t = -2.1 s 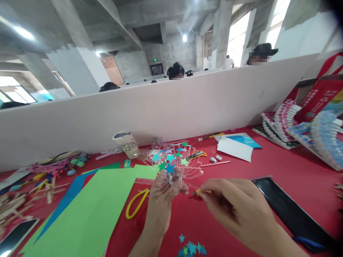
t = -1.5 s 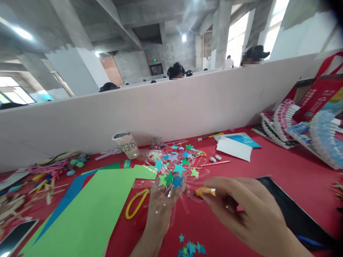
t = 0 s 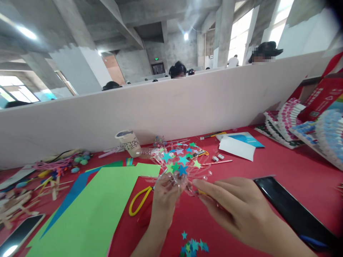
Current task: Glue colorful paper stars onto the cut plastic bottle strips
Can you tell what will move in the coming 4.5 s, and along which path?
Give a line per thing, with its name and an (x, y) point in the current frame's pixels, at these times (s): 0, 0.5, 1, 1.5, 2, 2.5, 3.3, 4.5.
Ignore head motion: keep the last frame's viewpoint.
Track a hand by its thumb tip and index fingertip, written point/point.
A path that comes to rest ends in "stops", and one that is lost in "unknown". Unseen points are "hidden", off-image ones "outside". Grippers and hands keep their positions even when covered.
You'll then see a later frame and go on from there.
left hand: (188, 183)/(183, 182) (188, 183)/(181, 180) (182, 178)/(177, 175) (188, 182)/(183, 183) (188, 179)/(185, 182) (180, 178)/(180, 177) (185, 177)/(181, 172) (185, 178)/(183, 173)
right hand: (208, 199)/(196, 183) (205, 203)/(193, 190) unknown

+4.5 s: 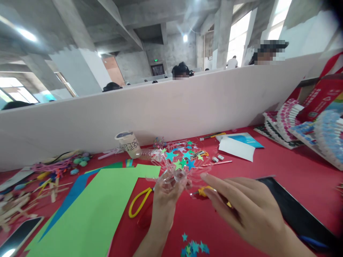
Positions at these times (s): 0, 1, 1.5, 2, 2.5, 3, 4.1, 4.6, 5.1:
right hand: (212, 194)/(203, 178) (209, 196)/(200, 185) (212, 200)/(201, 189) (214, 199)/(204, 193) (210, 191)/(206, 184) (212, 193)/(210, 195) (213, 190)/(211, 195) (217, 197)/(209, 189) (208, 195)/(200, 182)

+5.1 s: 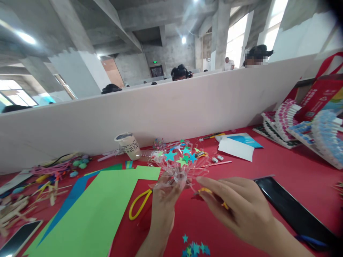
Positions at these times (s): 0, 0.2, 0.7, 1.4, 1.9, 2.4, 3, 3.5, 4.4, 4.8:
left hand: (183, 180)/(180, 171) (183, 180)/(179, 173) (186, 179)/(184, 176) (185, 179)/(184, 174) (185, 179)/(184, 173) (185, 179)/(184, 173) (186, 180)/(185, 178) (185, 180)/(185, 178) (184, 181)/(178, 177) (184, 179)/(181, 176)
right hand: (208, 195)/(199, 182) (206, 196)/(198, 183) (215, 196)/(208, 190) (214, 194)/(207, 185) (216, 196)/(208, 189) (208, 194)/(200, 187) (217, 195)/(209, 197) (211, 196)/(207, 188) (218, 190)/(216, 184) (213, 195)/(209, 197)

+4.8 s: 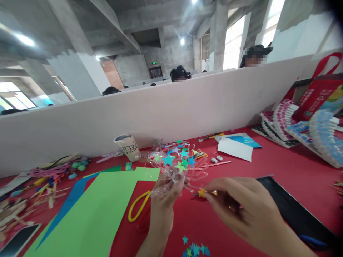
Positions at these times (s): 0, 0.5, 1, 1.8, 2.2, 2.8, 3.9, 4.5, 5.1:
cut clear plastic bottle with paper stars: (176, 171) (179, 177) (179, 176) (177, 174) (176, 174) (177, 177) (173, 173) (170, 175) (170, 178)
left hand: (183, 180)/(180, 177) (183, 187)/(174, 180) (186, 183)/(181, 180) (183, 183)/(174, 180) (185, 183)/(178, 182) (186, 189)/(176, 181) (174, 184)/(167, 181) (179, 183)/(171, 178) (171, 185)/(163, 181)
right hand: (212, 196)/(208, 197) (213, 196)/(205, 193) (212, 197)/(206, 194) (207, 193)/(200, 190) (202, 199)/(190, 192) (204, 196)/(189, 191) (218, 192)/(216, 195) (216, 189)/(210, 188) (215, 196)/(204, 190)

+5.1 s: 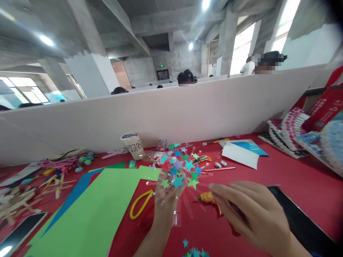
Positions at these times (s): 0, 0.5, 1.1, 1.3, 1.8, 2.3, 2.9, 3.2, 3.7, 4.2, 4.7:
cut clear plastic bottle with paper stars: (175, 178) (176, 176) (177, 174) (177, 172) (181, 168) (184, 167) stops
right hand: (222, 198)/(212, 191) (224, 184)/(216, 181) (215, 185)/(208, 183) (215, 184)/(207, 182) (215, 189)/(209, 185) (214, 185)/(210, 178) (208, 187)/(204, 176) (207, 188)/(203, 181) (213, 188)/(207, 185) (210, 189)/(203, 174) (206, 191)/(199, 182)

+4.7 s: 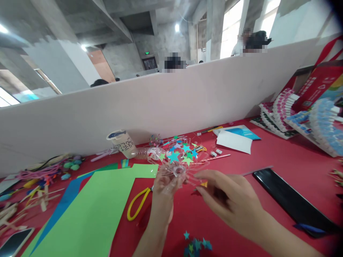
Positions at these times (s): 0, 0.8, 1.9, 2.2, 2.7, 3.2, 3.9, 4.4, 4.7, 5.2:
left hand: (183, 175)/(175, 170) (187, 177)/(179, 174) (187, 175)/(181, 170) (188, 175)/(182, 171) (188, 175)/(183, 170) (185, 175)/(179, 169) stops
right hand: (203, 189)/(194, 181) (203, 187)/(192, 178) (216, 185)/(208, 180) (217, 185)/(210, 179) (213, 186)/(204, 177) (208, 188)/(200, 180) (212, 189)/(205, 189) (209, 190)/(205, 183) (209, 189)/(205, 184) (209, 191)/(206, 191)

